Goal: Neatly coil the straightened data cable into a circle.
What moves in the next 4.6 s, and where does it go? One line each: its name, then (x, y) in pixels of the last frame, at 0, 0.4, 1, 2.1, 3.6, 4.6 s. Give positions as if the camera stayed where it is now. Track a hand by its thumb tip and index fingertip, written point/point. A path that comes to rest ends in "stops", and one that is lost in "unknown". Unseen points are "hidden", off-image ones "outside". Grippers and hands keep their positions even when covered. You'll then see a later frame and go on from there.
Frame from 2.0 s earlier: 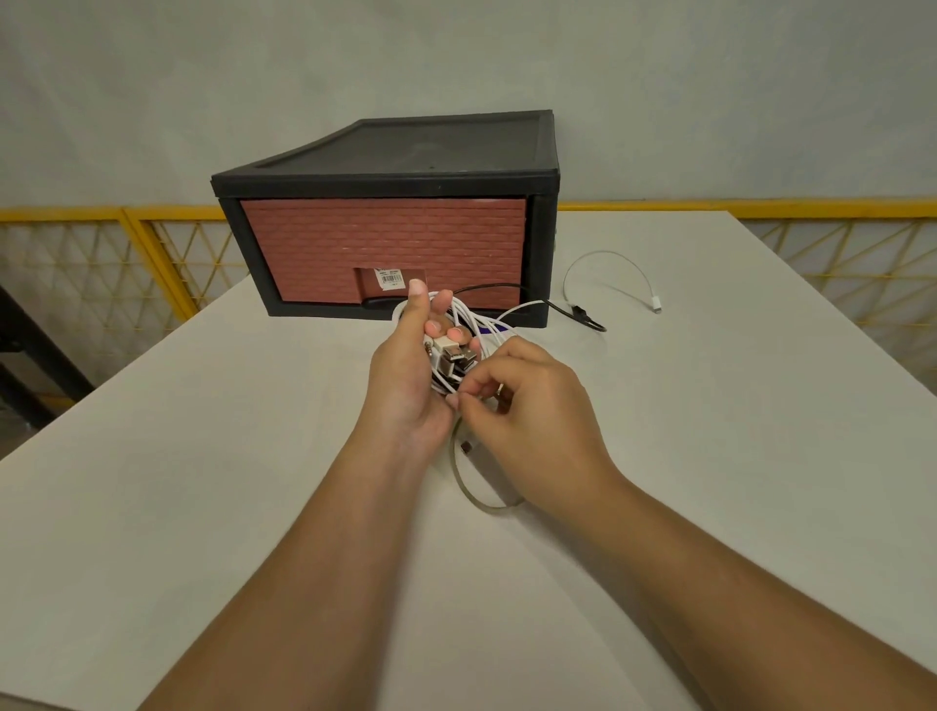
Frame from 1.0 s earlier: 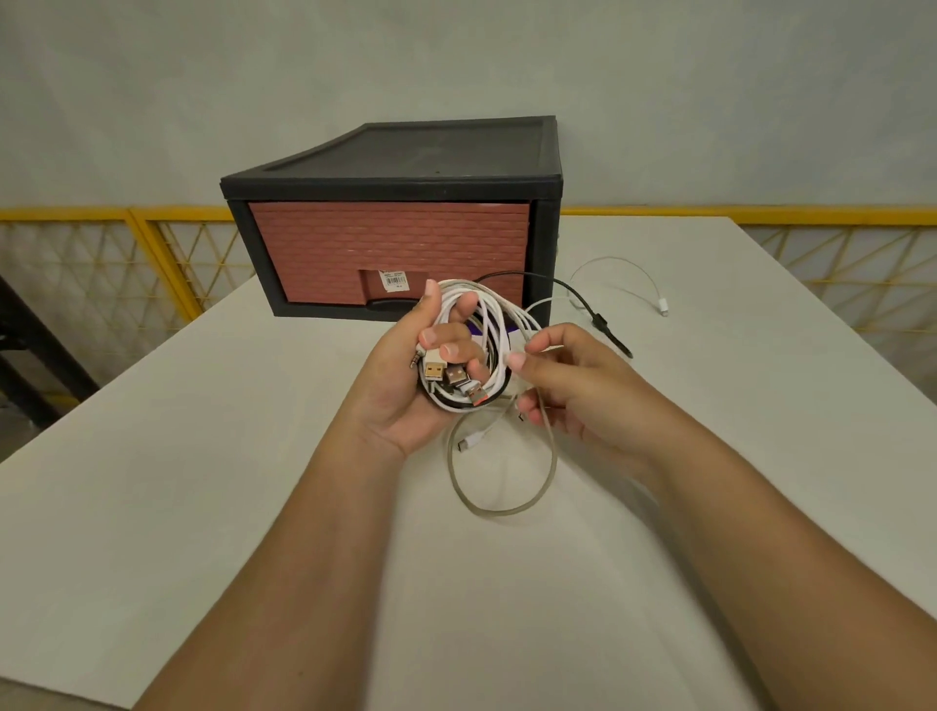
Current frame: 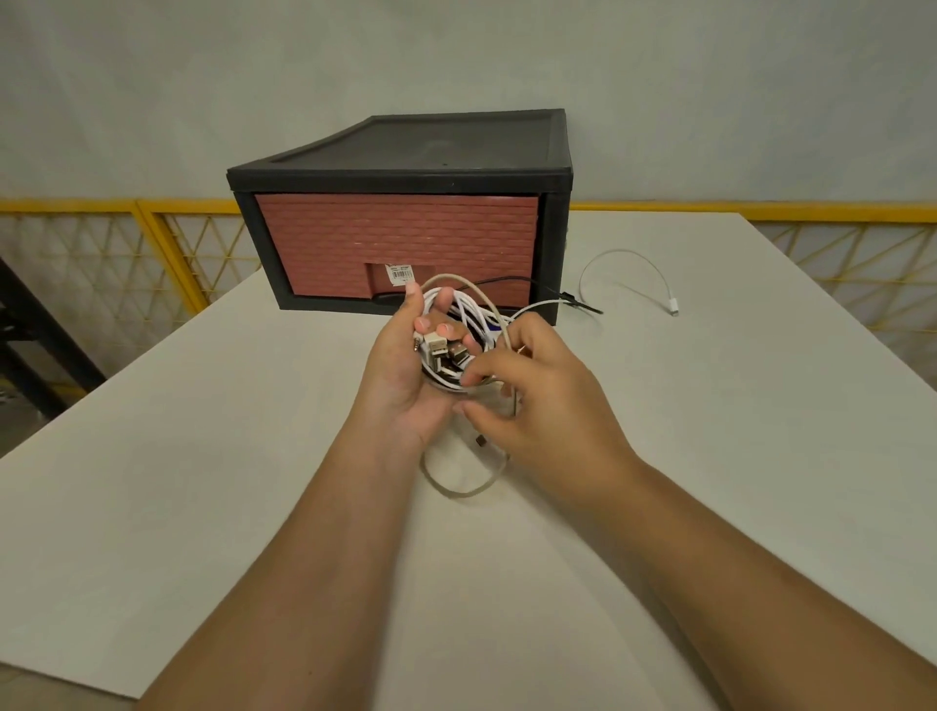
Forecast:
left hand: (419, 281)/(454, 296) (425, 276)/(466, 296) (445, 278)/(486, 302) (495, 293)/(504, 328) (556, 322)/(546, 365) (503, 304)/(493, 331)
right hand: (461, 401)/(467, 381) (476, 381)/(477, 378) (470, 383)/(499, 386) (573, 319)/(571, 347) (561, 304)/(561, 332) (577, 299)/(567, 331)

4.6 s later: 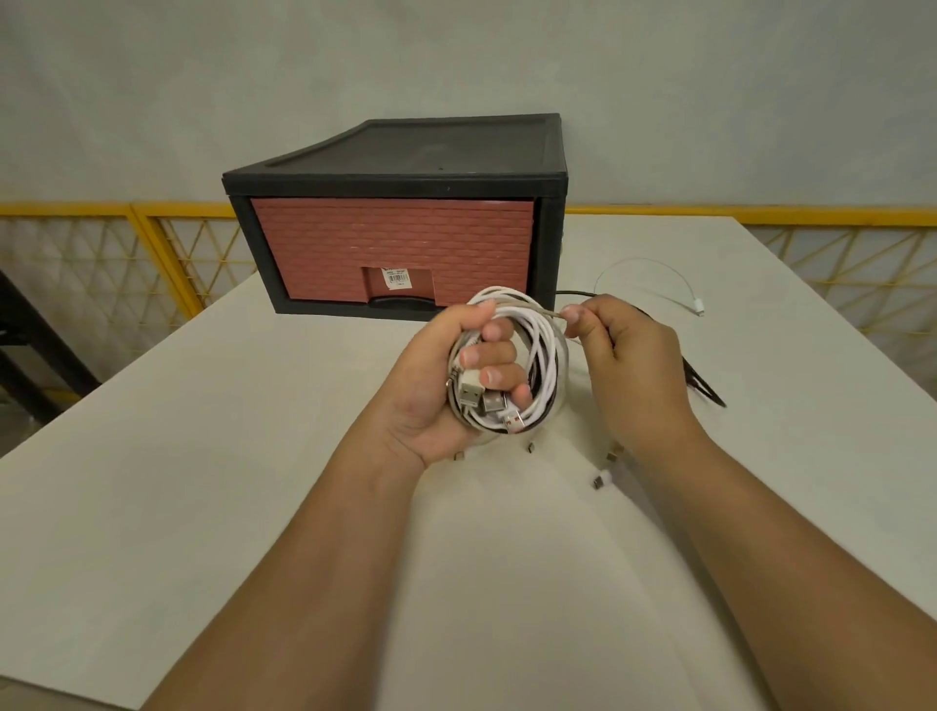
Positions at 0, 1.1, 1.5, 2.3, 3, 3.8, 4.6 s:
left hand: (500, 309)/(490, 336) (500, 310)/(491, 336) (476, 298)/(471, 326) (477, 298)/(472, 326) (494, 305)/(487, 335) (504, 311)/(497, 341) (494, 311)/(491, 338)
right hand: (573, 303)/(564, 335) (569, 318)/(552, 335) (494, 376)/(490, 389) (538, 328)/(509, 314) (539, 364)/(500, 346) (523, 372)/(492, 336) (519, 345)/(503, 314)

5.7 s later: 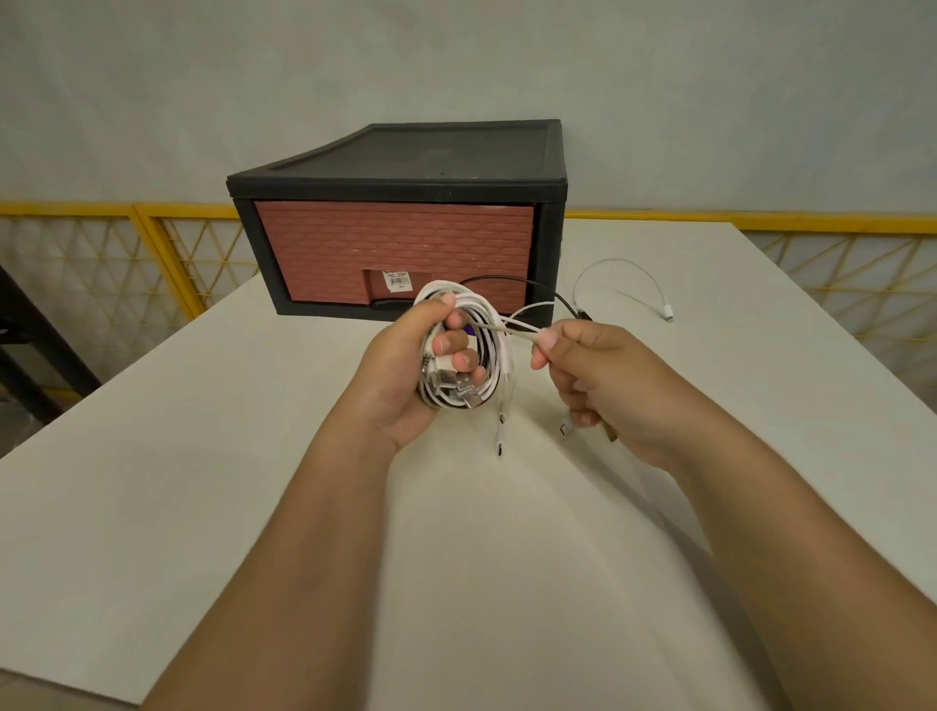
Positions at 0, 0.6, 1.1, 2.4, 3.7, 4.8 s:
left hand: (459, 298)/(458, 324) (478, 304)/(477, 333) (489, 310)/(486, 339) (501, 305)/(496, 337) (502, 323)/(493, 349) (496, 318)/(487, 344)
right hand: (538, 335)/(532, 370) (510, 349)/(522, 353) (502, 382)/(513, 384) (502, 367)/(487, 348) (513, 362)/(540, 348) (523, 371)/(501, 357)

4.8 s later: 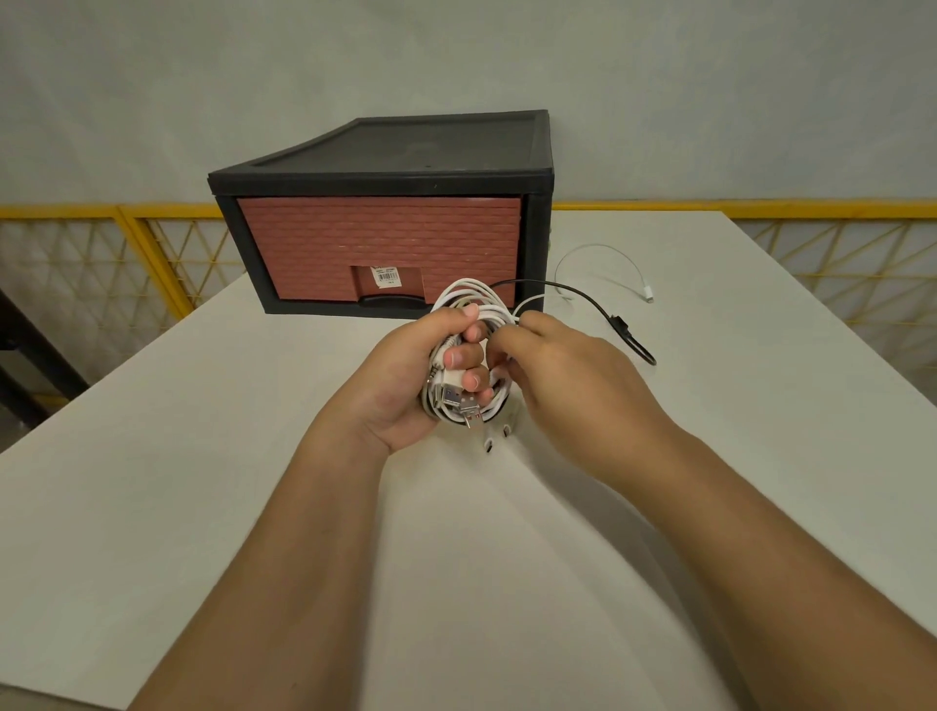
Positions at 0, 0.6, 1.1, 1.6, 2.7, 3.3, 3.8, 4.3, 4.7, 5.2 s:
left hand: (483, 310)/(475, 337) (476, 306)/(466, 332) (474, 294)/(468, 342) (485, 311)/(473, 344) (500, 314)/(487, 351) (503, 318)/(494, 353) (508, 321)/(502, 357) (491, 314)/(486, 345) (486, 312)/(478, 340) (465, 292)/(464, 325)
right hand: (512, 363)/(490, 350) (512, 341)/(512, 317) (516, 334)/(492, 304) (528, 326)/(496, 313) (512, 373)/(486, 359) (513, 379)/(491, 358) (498, 380)/(488, 357) (513, 349)/(528, 331) (526, 321)/(527, 325) (526, 336)/(513, 334)

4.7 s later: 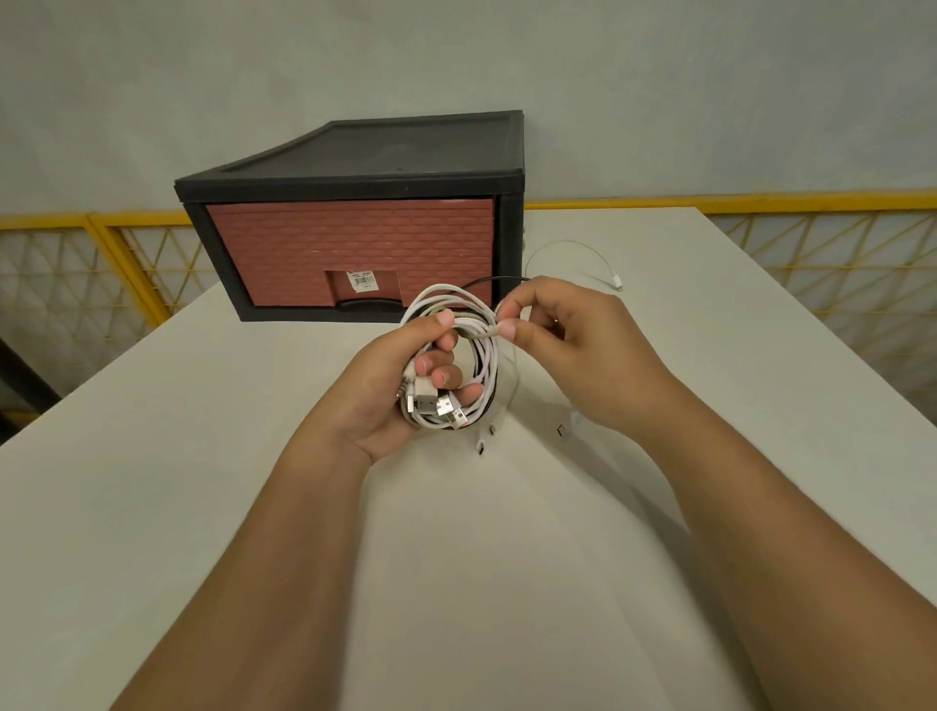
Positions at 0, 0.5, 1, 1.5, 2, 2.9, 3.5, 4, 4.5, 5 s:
left hand: (457, 314)/(451, 343) (435, 295)/(433, 328) (416, 281)/(423, 320) (447, 295)/(435, 340) (464, 310)/(454, 351) (456, 312)/(474, 317) (446, 306)/(450, 344) (434, 292)/(451, 311) (405, 285)/(414, 311) (409, 290)/(423, 313)
right hand: (497, 322)/(499, 326) (500, 337)/(487, 335) (456, 353)/(447, 347) (468, 352)/(458, 348) (475, 335)/(472, 352) (473, 346)/(459, 329) (473, 379)/(460, 335) (482, 365)/(496, 330) (476, 365)/(492, 341) (442, 393)/(471, 357)

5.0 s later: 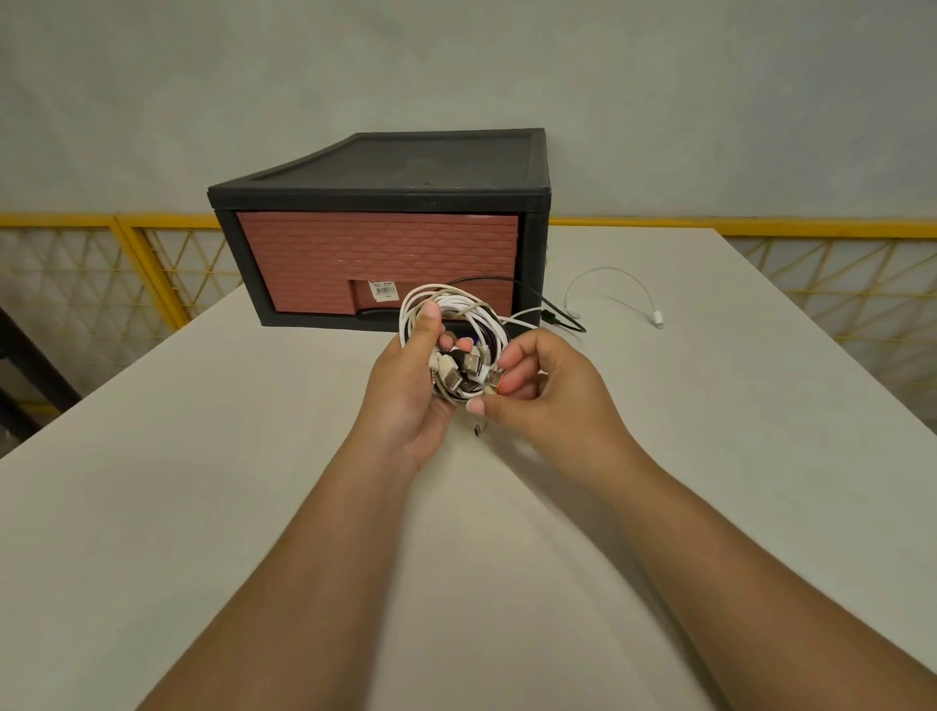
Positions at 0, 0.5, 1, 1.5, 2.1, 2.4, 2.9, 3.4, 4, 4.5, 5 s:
left hand: (435, 303)/(448, 326) (443, 303)/(457, 329) (470, 308)/(482, 342) (489, 318)/(495, 356) (480, 316)/(480, 358) (473, 314)/(486, 354) (478, 316)/(486, 354) (494, 320)/(505, 345) (486, 318)/(494, 342) (505, 333)/(514, 351) (504, 327)/(522, 364)
right hand: (465, 407)/(495, 372) (489, 379)/(495, 368) (514, 345)/(528, 333) (502, 361)/(493, 345) (501, 385)/(479, 358) (515, 411)/(483, 356) (506, 390)/(486, 358) (548, 315)/(511, 355) (541, 326)/(531, 333) (520, 335)/(512, 324) (517, 351)/(498, 331)

